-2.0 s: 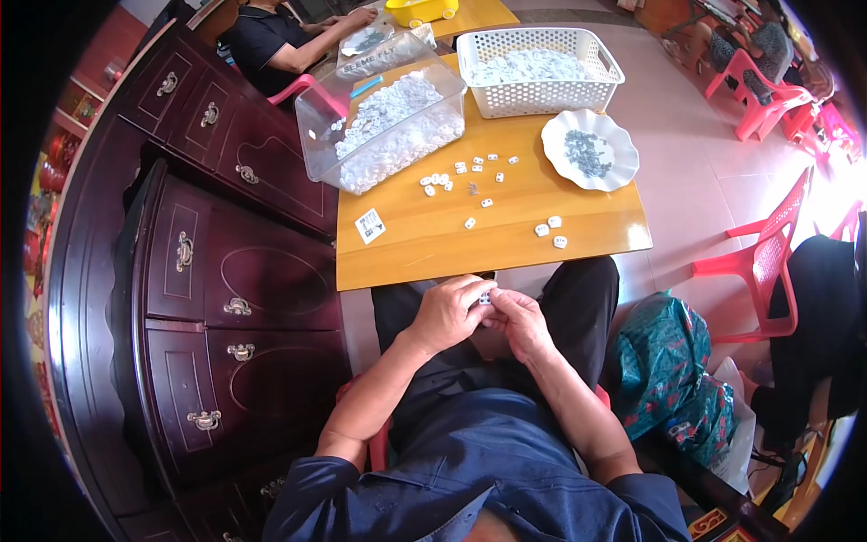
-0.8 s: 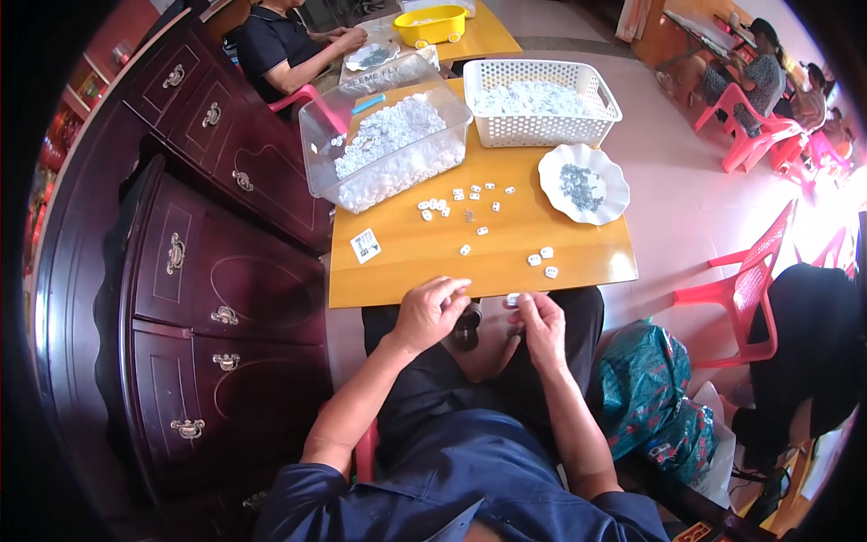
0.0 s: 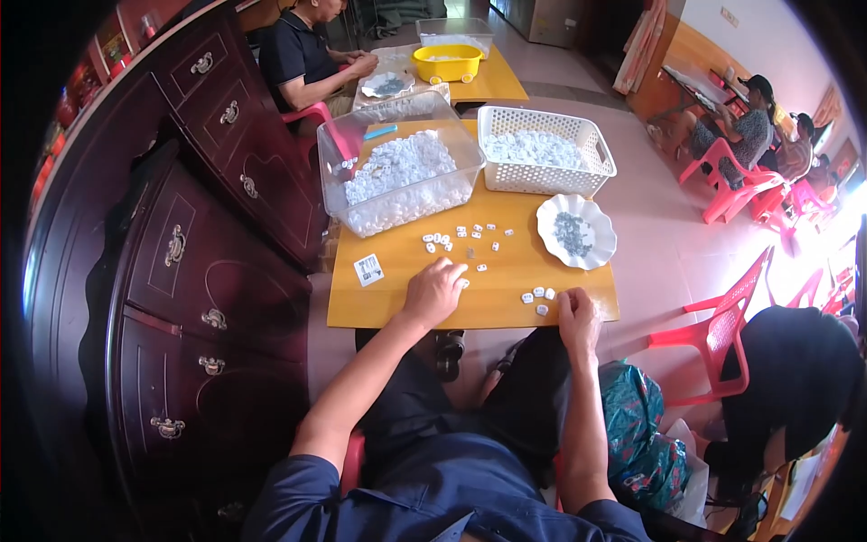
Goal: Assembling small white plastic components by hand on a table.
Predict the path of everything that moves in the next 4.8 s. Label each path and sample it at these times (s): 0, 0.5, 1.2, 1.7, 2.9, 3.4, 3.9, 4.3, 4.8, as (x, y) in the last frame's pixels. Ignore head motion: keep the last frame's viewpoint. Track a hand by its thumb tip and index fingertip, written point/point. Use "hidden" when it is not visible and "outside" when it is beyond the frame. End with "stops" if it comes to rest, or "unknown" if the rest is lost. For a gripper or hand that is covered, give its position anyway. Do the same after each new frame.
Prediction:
left hand: (463, 280)/(463, 271) (474, 259)/(469, 258) (473, 267)/(468, 262) (503, 332)/(497, 331) (474, 337)/(472, 340) (466, 333)/(465, 335) (464, 332)/(463, 336) (464, 331)/(462, 334) (453, 322)/(454, 329)
right hand: (562, 295)/(565, 300) (508, 339)/(510, 342) (487, 354)/(490, 354) (512, 338)/(498, 345) (485, 343)/(487, 348) (500, 262)/(507, 262) (490, 267)/(492, 263) (469, 283)/(472, 279) (475, 298)/(481, 295)

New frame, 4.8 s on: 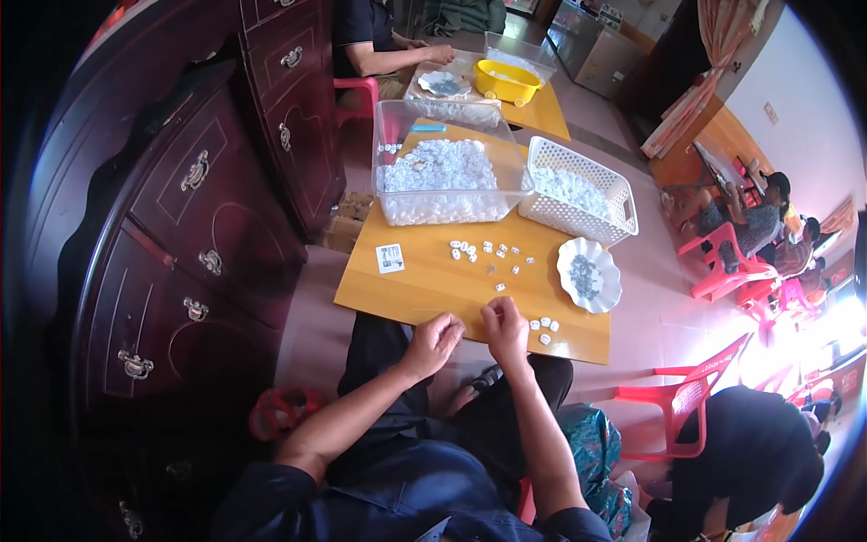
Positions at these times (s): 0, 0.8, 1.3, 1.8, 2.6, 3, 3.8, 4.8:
small white plastic base: (486, 309) (486, 367) (487, 367) (487, 368) (494, 364) (491, 365) stops
white plastic cap: (455, 255) (455, 255) (455, 255) (455, 255) (455, 255) (450, 258) (436, 260) (477, 354)
left hand: (461, 328)/(460, 335) (481, 358)/(476, 360) (480, 358)/(474, 358) (481, 363)/(475, 363) (454, 283)/(459, 271) (442, 268)/(448, 257) (437, 265)/(436, 258) (470, 360)/(479, 349)
right hand: (484, 311)/(490, 309) (489, 367)/(486, 365) (487, 368)/(486, 364) (485, 368)/(485, 367) (495, 364)/(496, 362) (493, 366)/(492, 364) (490, 366)/(489, 364) (486, 366)/(484, 362)

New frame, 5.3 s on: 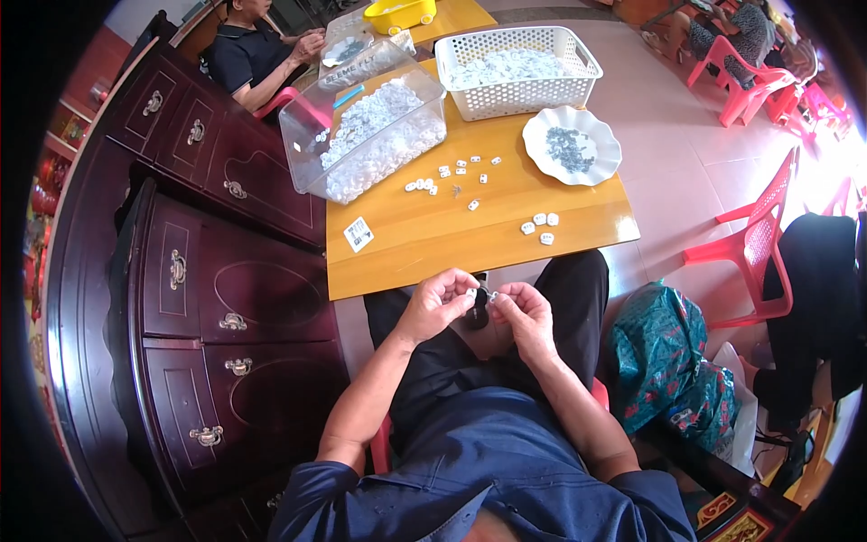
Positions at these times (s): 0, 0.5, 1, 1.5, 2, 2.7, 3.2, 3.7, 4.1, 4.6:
white plastic cap: (471, 291) (465, 284) (472, 293) (478, 296) (479, 296) (483, 299) (485, 299) stops
left hand: (473, 297)/(477, 288) (467, 288)/(469, 282) (469, 292)/(473, 286) (473, 297)/(478, 287) (475, 298)/(479, 287) (480, 299)/(484, 291) (488, 310)/(490, 290) (492, 312)/(492, 290) (490, 312)/(491, 293) (496, 308)/(494, 292)
right hand: (500, 296)/(497, 292) (501, 295)/(499, 291) (496, 298)/(494, 295) (493, 300)/(492, 296) (494, 299)/(492, 296) (493, 300)/(491, 298) stops

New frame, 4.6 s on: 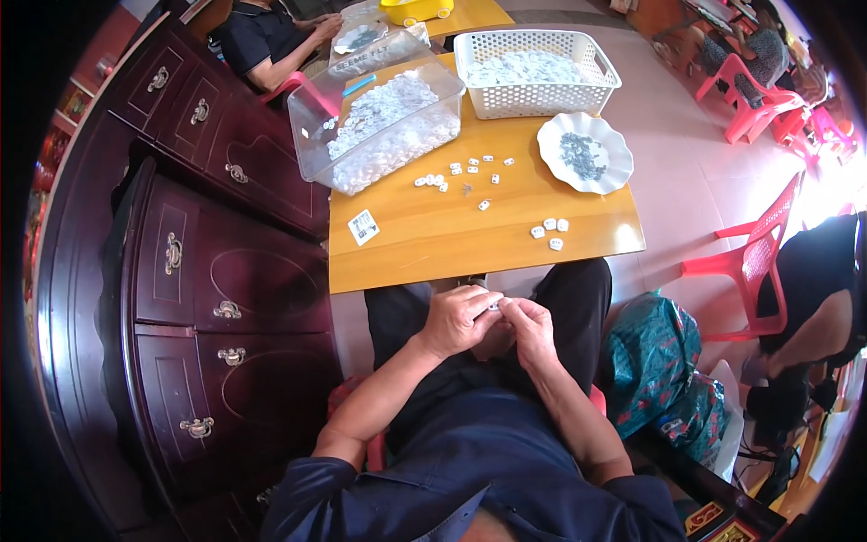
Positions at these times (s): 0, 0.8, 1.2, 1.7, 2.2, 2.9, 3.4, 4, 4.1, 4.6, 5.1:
small white plastic base: (494, 306) (578, 237) (578, 230) (575, 232) stops
white plastic cap: (493, 306) (578, 237) (578, 230) (575, 232) stops
small white plastic base: (484, 205) (484, 205) (484, 205) (484, 205) (485, 205) (485, 275) (492, 289) stops
tiny gray metal clip: (467, 188) (467, 188) hidden hidden hidden hidden (486, 286) stops
left hand: (500, 312)/(499, 295) (495, 220)/(489, 197) (516, 247)/(509, 224) (497, 279)/(495, 274) (452, 270)/(450, 269) (481, 279)/(479, 279) (484, 277)/(486, 280) (483, 280)/(485, 283) (482, 279)/(485, 282) (486, 281)/(488, 285) (488, 286)/(489, 283)
right hand: (504, 301)/(493, 308) (588, 230)/(590, 237) (589, 221)/(593, 228) (528, 209)/(533, 208) (486, 203)/(498, 197) (492, 271)/(487, 265) (496, 288)/(501, 274) (493, 290)/(499, 279) (493, 290)/(499, 279) (494, 291)/(503, 282) (495, 291)/(506, 283)

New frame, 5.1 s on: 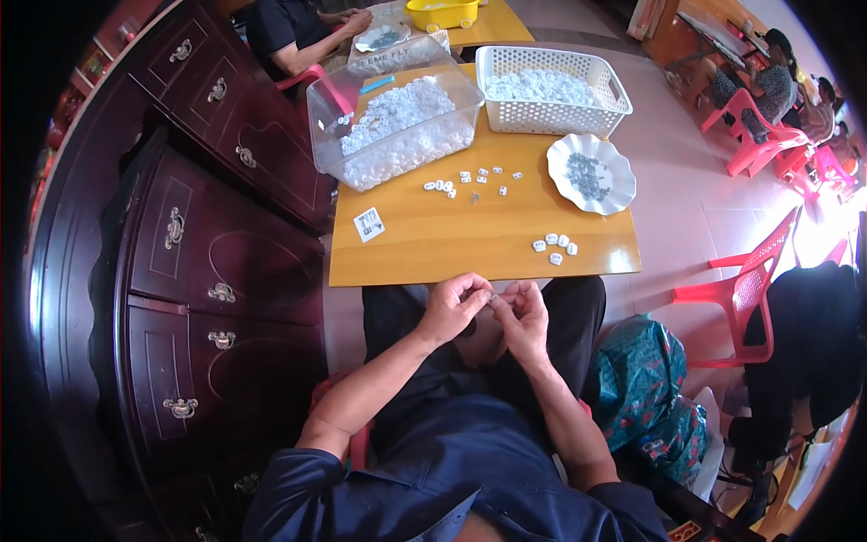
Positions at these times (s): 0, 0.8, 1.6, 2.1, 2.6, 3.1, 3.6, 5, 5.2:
white plastic cap: (429, 186) (428, 185) (460, 265) (472, 278) (478, 290) (476, 286) (471, 289) (480, 293) (481, 295)
left hand: (488, 292)/(489, 290) (428, 188)/(426, 178) (459, 269)/(463, 260) (471, 285)/(475, 273) (474, 295)/(481, 286) (473, 289)/(479, 282) (465, 290)/(473, 286) (476, 297)/(485, 288) (477, 300)/(487, 289)

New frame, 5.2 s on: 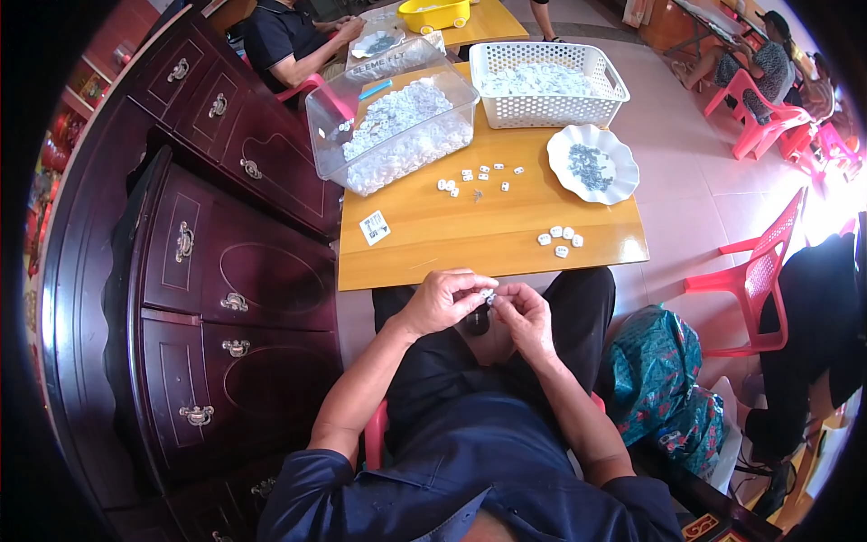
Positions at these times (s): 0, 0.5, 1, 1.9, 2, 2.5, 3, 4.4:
small white plastic base: (490, 299) (490, 301) (487, 299) (487, 301) (488, 301) (488, 301) (487, 303) (591, 241)
white plastic cap: (486, 291) (487, 297) (486, 299) (487, 301) (487, 301) (488, 301) (487, 303) (591, 241)
left hand: (484, 297)/(493, 285) (486, 303)/(494, 290) (490, 318)/(498, 289) (491, 312)/(493, 289) (491, 312)/(493, 289) (489, 311)/(493, 291) (489, 307)/(495, 292) (485, 217)/(481, 199)
right hand: (496, 299)/(494, 293) (496, 299)/(493, 298) (495, 300)/(487, 302) (496, 297)/(487, 301) (499, 297)/(488, 302) (501, 295)/(488, 302) (499, 297)/(486, 306) (597, 233)/(602, 243)

